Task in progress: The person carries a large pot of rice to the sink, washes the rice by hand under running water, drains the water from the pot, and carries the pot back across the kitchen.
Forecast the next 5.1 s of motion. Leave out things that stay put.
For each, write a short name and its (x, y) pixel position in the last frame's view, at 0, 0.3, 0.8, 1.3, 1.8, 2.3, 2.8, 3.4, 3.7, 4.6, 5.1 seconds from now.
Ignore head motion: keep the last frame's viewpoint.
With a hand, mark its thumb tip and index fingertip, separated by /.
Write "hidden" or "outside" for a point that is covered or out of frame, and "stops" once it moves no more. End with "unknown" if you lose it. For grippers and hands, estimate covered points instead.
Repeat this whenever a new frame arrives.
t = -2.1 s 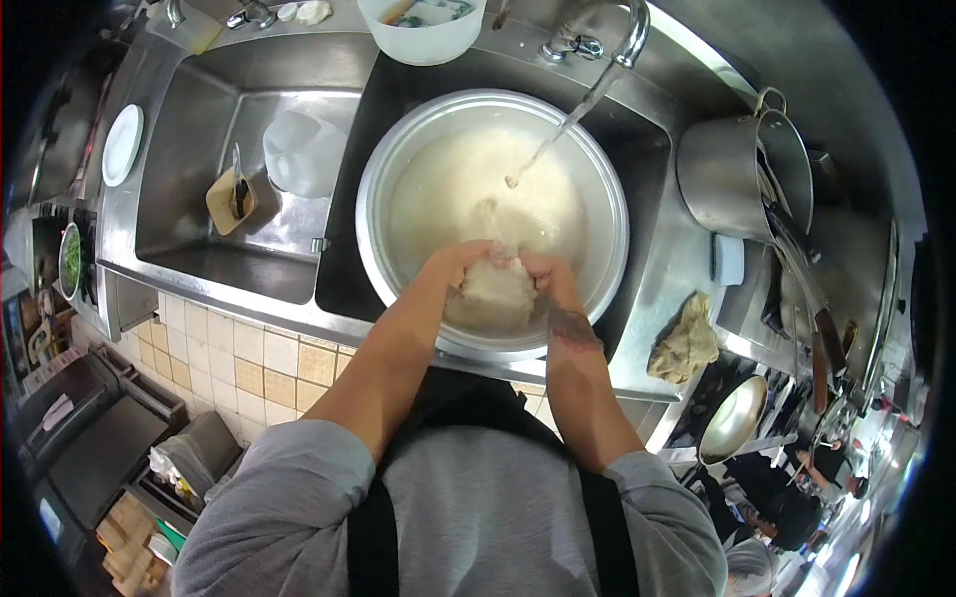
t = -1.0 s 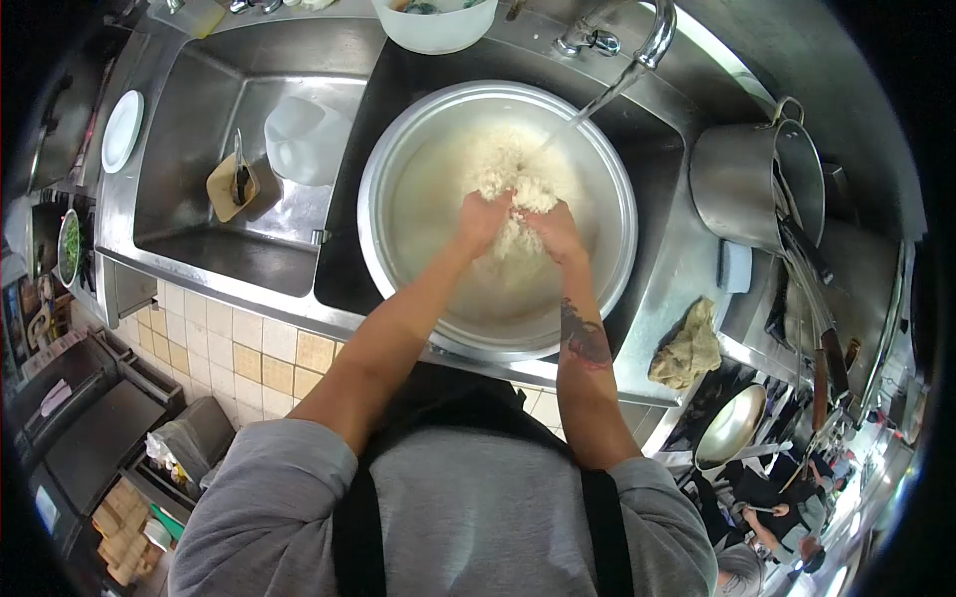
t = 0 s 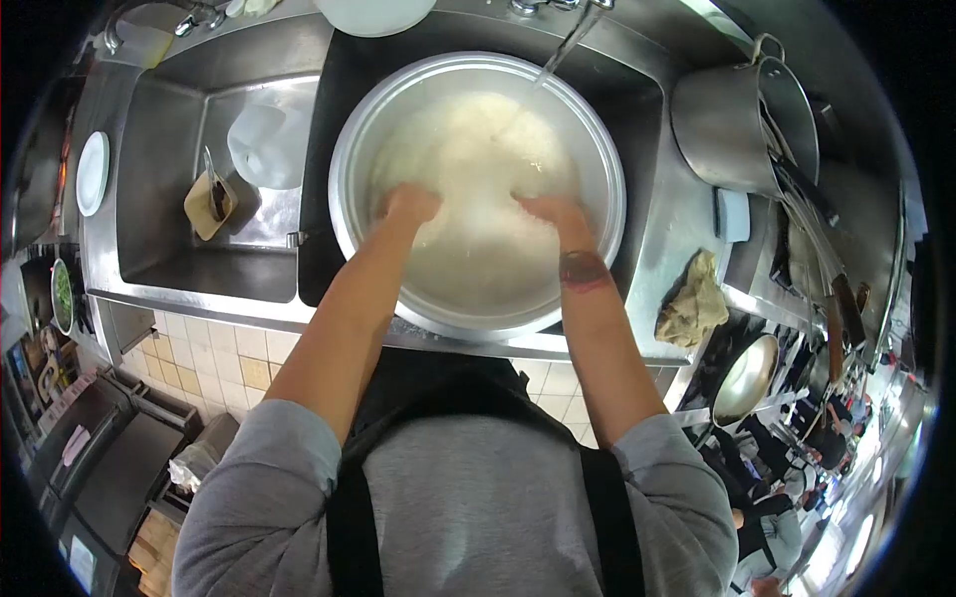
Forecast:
left hand: (436, 200)/(418, 200) (446, 220)/(457, 223) (464, 157)/(456, 146) (477, 172)/(470, 172) (489, 134)/(469, 146) (458, 156)/(442, 140) (462, 218)/(450, 219) (463, 145)/(450, 137) (440, 161)/(413, 159) (497, 129)/(493, 121) (438, 188)/(418, 180)
right hand: (512, 194)/(538, 180) (503, 220)/(502, 220) (493, 166)/(508, 163) (482, 205)/(496, 178) (506, 160)/(515, 152) (514, 159)/(536, 140) (520, 230)/(524, 226) (492, 167)/(512, 154) (509, 177)/(535, 153) (497, 132)/(501, 125) (516, 184)/(539, 181)

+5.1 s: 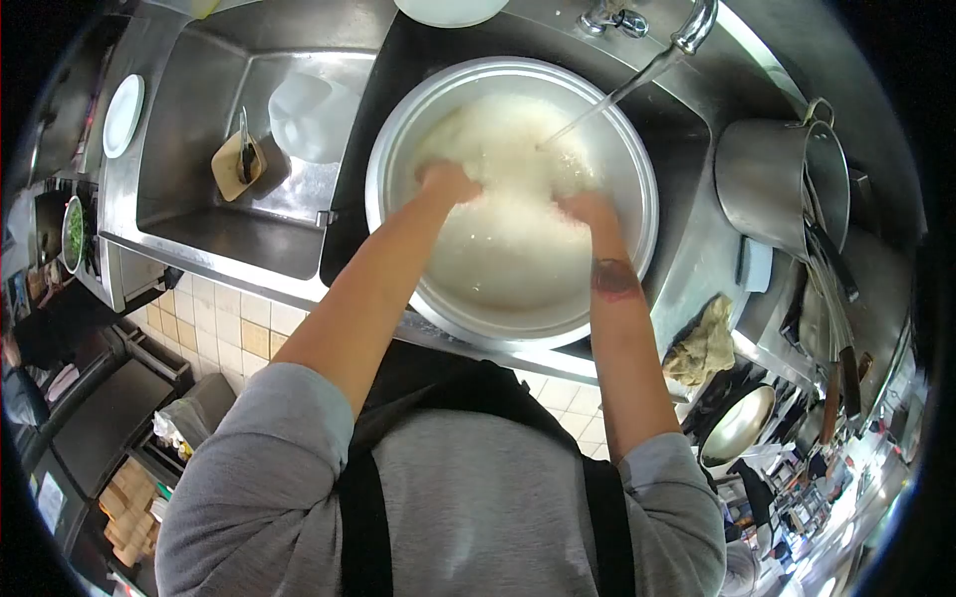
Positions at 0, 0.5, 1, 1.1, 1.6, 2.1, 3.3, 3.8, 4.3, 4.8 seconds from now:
white rice: (515, 182) (516, 181) (521, 196) (519, 199) (523, 181) (526, 199) (514, 183) (519, 198) (518, 168) (523, 196)
left hand: (475, 188)/(455, 177) (498, 230)/(495, 230) (520, 152)/(513, 138) (501, 154)/(502, 139) (525, 188)/(505, 194) (530, 157)/(509, 162) (489, 230)/(494, 230) (499, 169)/(483, 148) (516, 179)/(505, 184) (535, 137)/(519, 135)
right hand: (552, 198)/(574, 198) (544, 240)/(538, 240) (533, 166)/(552, 155) (543, 167)/(561, 141) (533, 208)/(539, 196) (540, 161)/(552, 167) (539, 247)/(542, 255) (529, 188)/(557, 173) (522, 192)/(539, 189) (541, 144)/(551, 143)

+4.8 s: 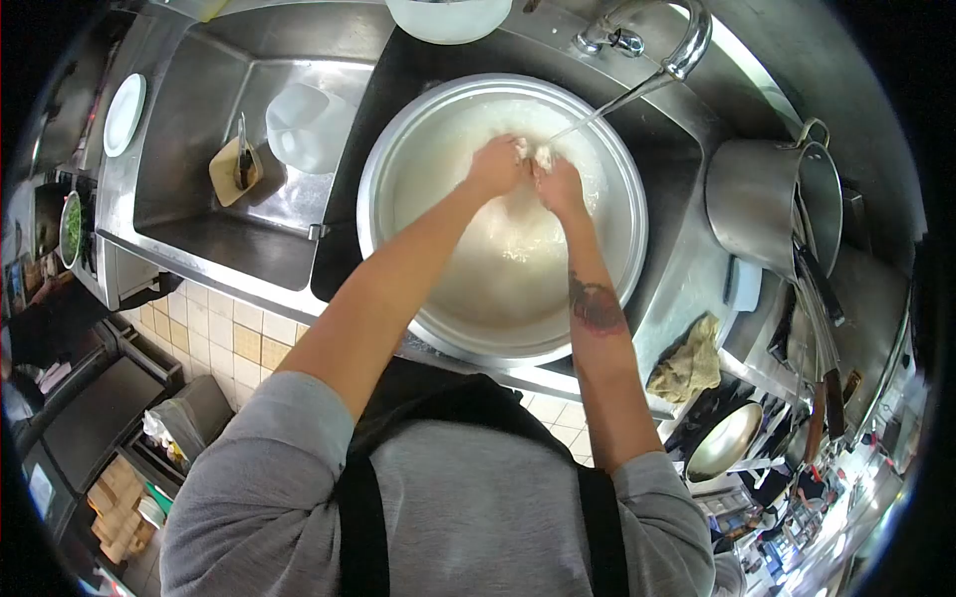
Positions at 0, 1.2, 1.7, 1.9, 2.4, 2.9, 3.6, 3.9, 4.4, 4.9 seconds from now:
left hand: (527, 156)/(512, 152) (496, 248)/(500, 244) (490, 173)/(498, 162) (472, 201)/(453, 184) (485, 243)/(480, 244) (524, 170)/(518, 142) (472, 201)/(446, 185) (477, 234)/(460, 235) (487, 179)/(484, 165) (481, 188)/(492, 185)
right hand: (533, 163)/(544, 162) (520, 249)/(519, 243) (528, 193)/(546, 175) (543, 215)/(567, 206) (510, 265)/(523, 259) (513, 183)/(532, 182) (551, 210)/(560, 204) (535, 242)/(526, 254) (524, 193)/(540, 187) (521, 203)/(522, 202)

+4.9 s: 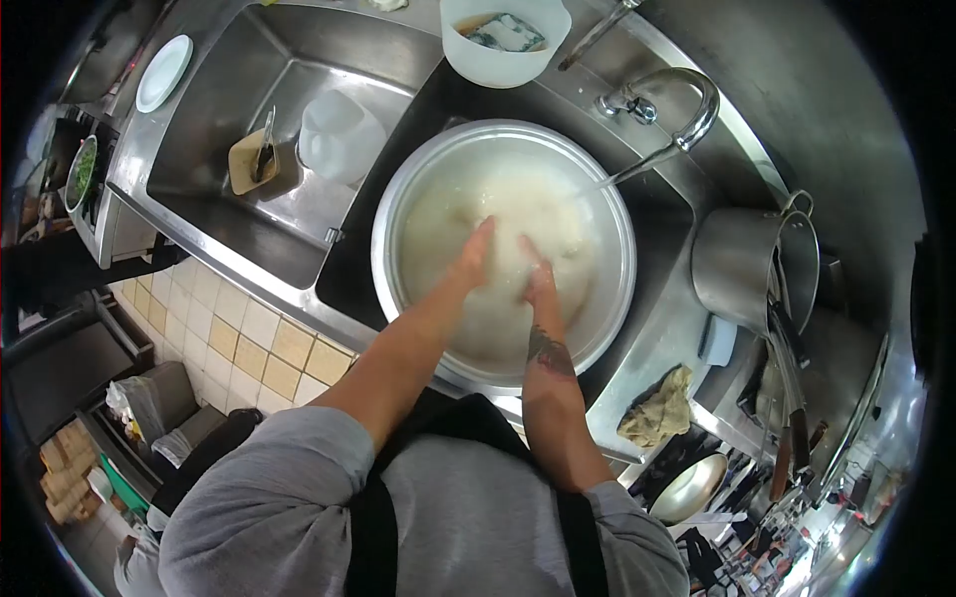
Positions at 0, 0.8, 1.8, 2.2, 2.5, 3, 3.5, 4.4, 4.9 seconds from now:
white rice: (508, 242) (505, 243) (515, 257) (515, 257) (515, 257) (508, 257) (517, 259) (502, 265) (502, 259)
left hand: (486, 226)/(495, 225) (535, 283)/(527, 255) (622, 198)/(614, 203) (479, 260)/(482, 222) (394, 299)/(362, 266) (408, 290)/(382, 289) (422, 288)/(392, 290) (435, 273)/(400, 276) (441, 259)/(406, 260)
right hand: (522, 245)/(522, 244) (517, 168)/(532, 184) (592, 143)/(616, 162) (632, 117)/(646, 96) (646, 96)/(635, 108) (608, 201)/(621, 190) (603, 202)/(611, 190) (596, 206)/(589, 177) (594, 208)/(587, 180)

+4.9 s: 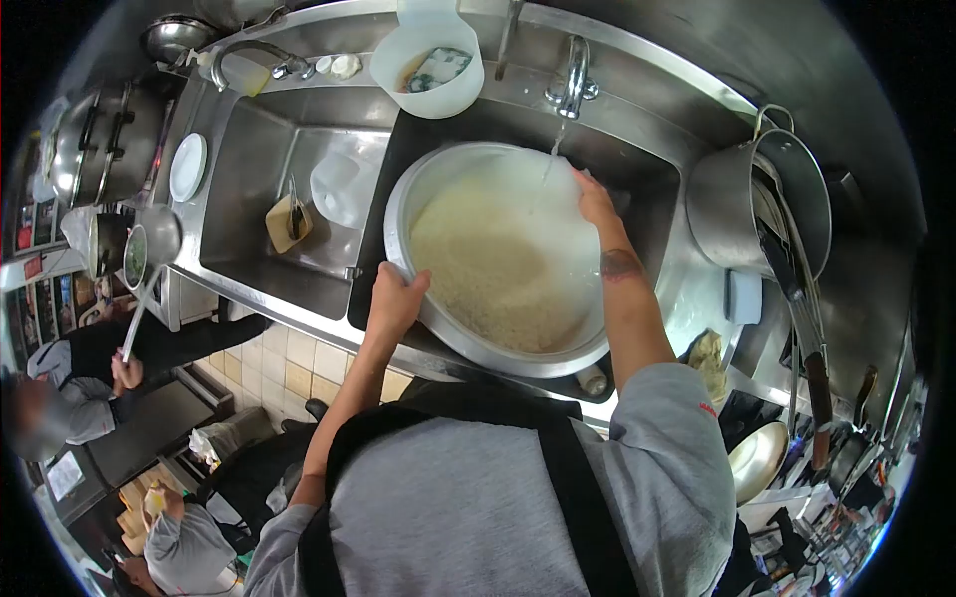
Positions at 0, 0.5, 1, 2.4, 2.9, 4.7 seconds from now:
large round metal pot: (500, 260) (515, 273) (505, 302) (503, 292) (507, 288) (511, 282)
white rice: (491, 263) (506, 276) (495, 308) (500, 285) (506, 273) (517, 262)
left hand: (426, 274)/(401, 280) (436, 261)/(427, 265) (434, 264)/(431, 267) (446, 239)/(436, 251) (452, 228)/(441, 240) (455, 211)/(446, 225)
right hand: (587, 194)/(572, 169) (556, 300)/(562, 276) (483, 368)/(517, 357) (522, 341)/(536, 332) (528, 330)/(543, 323) (535, 315)/(551, 307)

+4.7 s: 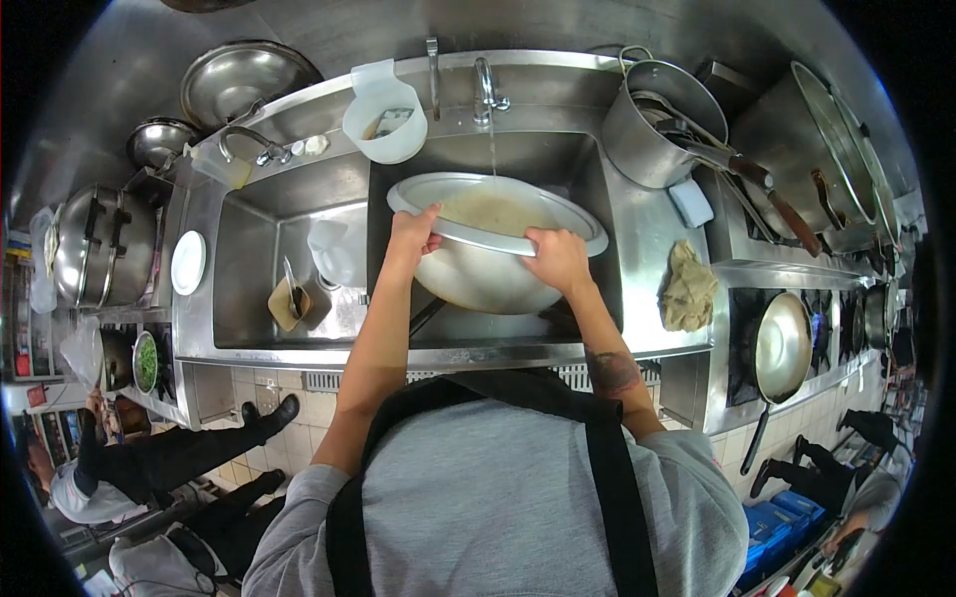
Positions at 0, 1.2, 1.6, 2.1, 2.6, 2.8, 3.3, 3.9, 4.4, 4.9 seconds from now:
white rice: (493, 213) (492, 206) (490, 202) (489, 200) (489, 196) stops
left hand: (437, 204)/(432, 221) (437, 198)/(432, 212) (434, 196)/(430, 210) (434, 194)/(429, 208) (432, 192)/(428, 204) stops
right hand: (524, 257)/(533, 247) (524, 244)/(531, 233) (524, 240)/(530, 227) (522, 235)/(529, 223) (518, 229)/(527, 222) stops

